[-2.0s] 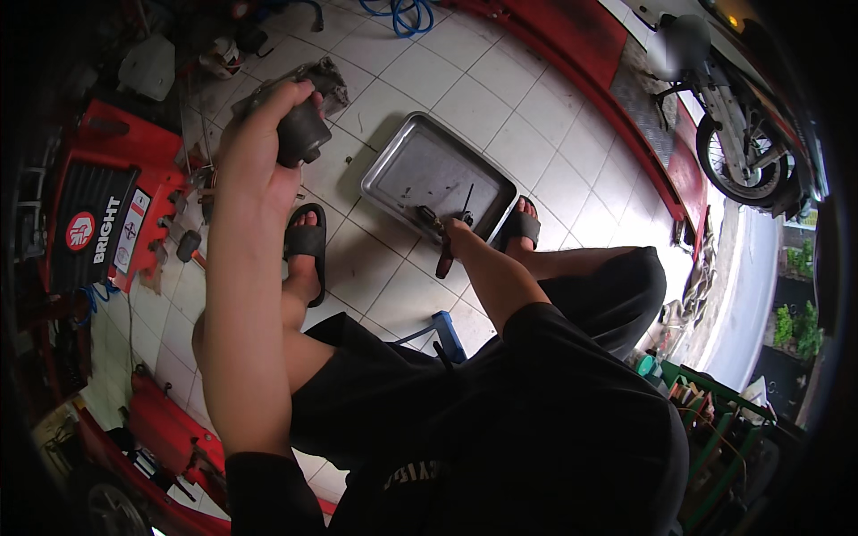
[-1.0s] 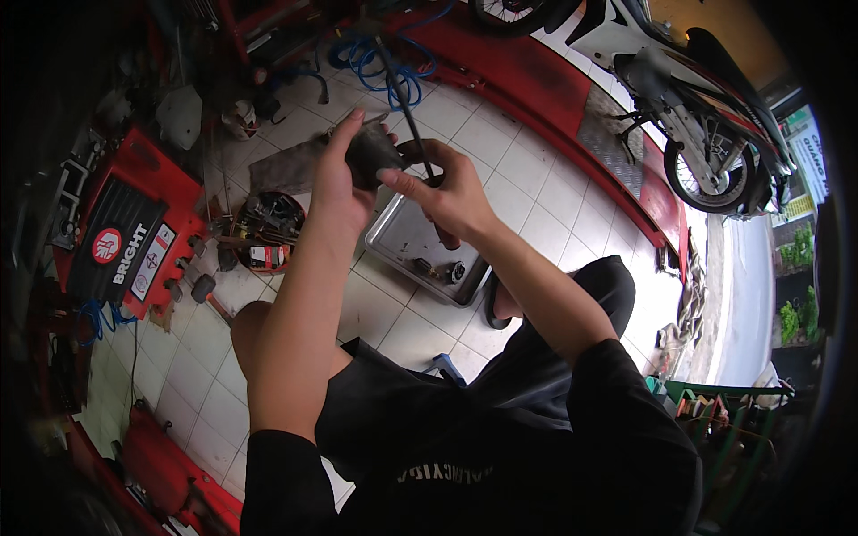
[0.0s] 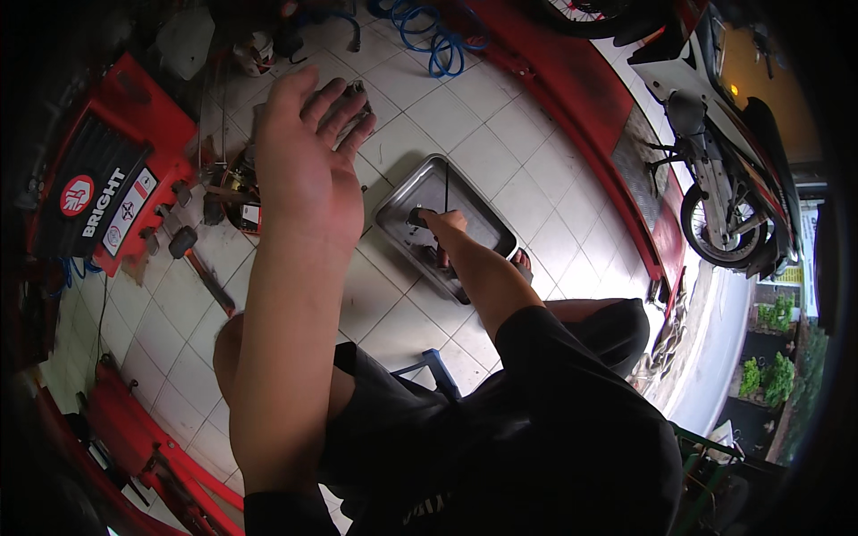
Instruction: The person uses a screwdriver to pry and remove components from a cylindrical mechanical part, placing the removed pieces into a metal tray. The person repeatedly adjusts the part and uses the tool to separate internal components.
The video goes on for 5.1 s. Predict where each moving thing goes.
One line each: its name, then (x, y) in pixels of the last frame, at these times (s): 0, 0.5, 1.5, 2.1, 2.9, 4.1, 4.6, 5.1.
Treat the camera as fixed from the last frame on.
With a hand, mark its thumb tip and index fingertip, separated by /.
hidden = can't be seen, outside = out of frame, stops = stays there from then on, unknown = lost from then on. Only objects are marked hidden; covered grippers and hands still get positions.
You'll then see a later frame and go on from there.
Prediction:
red-handled screwdriver: (445, 221) (419, 206) (579, 163) (541, 245) (524, 237) (520, 240) stops
left hand: (306, 70)/(326, 78) (317, 67)/(327, 72) (373, 92)/(380, 94) (441, 181)/(434, 161) (433, 260)/(430, 213) stops
right hand: (420, 213)/(435, 226) (401, 218)/(423, 217) (565, 178)/(558, 183) (556, 254)/(559, 248) (547, 254)/(551, 250) (541, 257)/(541, 248) stops

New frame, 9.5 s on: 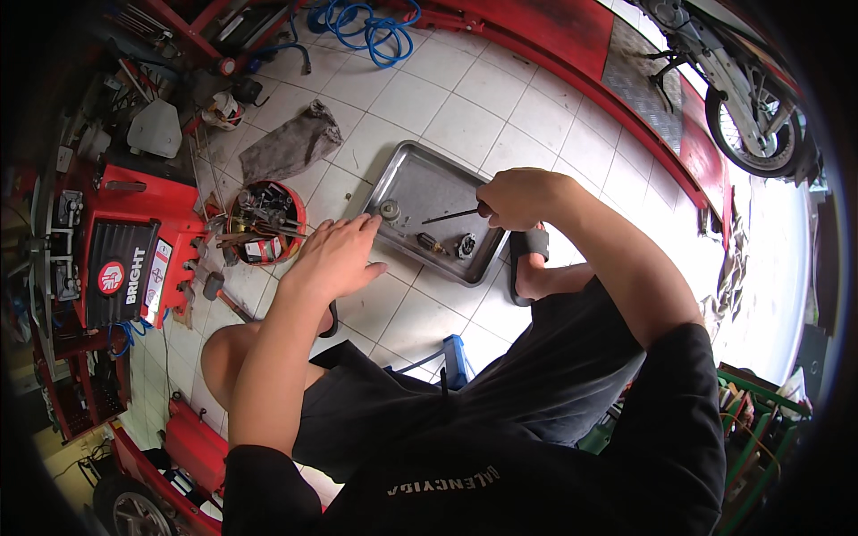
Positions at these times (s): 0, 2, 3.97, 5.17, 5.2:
red-handled screwdriver: (466, 213) (463, 215) (455, 239) (469, 236) (470, 232)
right hand: (498, 220)/(504, 220) (494, 224)/(492, 214) (486, 253)/(479, 248) (485, 237)/(487, 232) (488, 233)/(490, 228)

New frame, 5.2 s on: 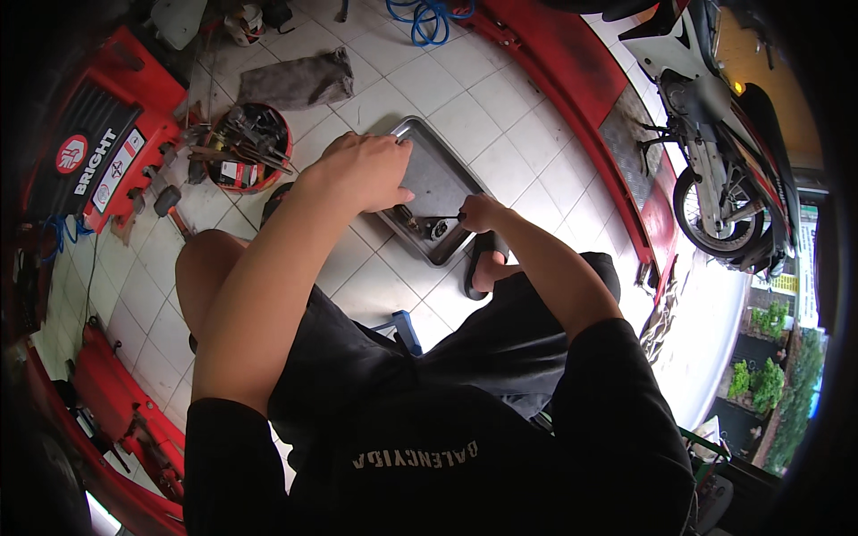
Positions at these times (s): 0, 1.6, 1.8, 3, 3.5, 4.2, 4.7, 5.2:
red-handled screwdriver: (449, 217) (441, 224) (447, 212) (472, 193) (469, 200) stops
left hand: (395, 195)/(389, 159) (371, 197)/(370, 147) (376, 182)/(369, 138) (378, 207)/(379, 161) (387, 208)/(392, 161) stops
right hand: (466, 222)/(467, 218) (455, 241)/(454, 236) (464, 222)/(464, 216) (511, 213)/(501, 211) (501, 226)/(509, 226) (508, 227)/(506, 227) (505, 225)/(506, 225) (507, 227)/(500, 223)

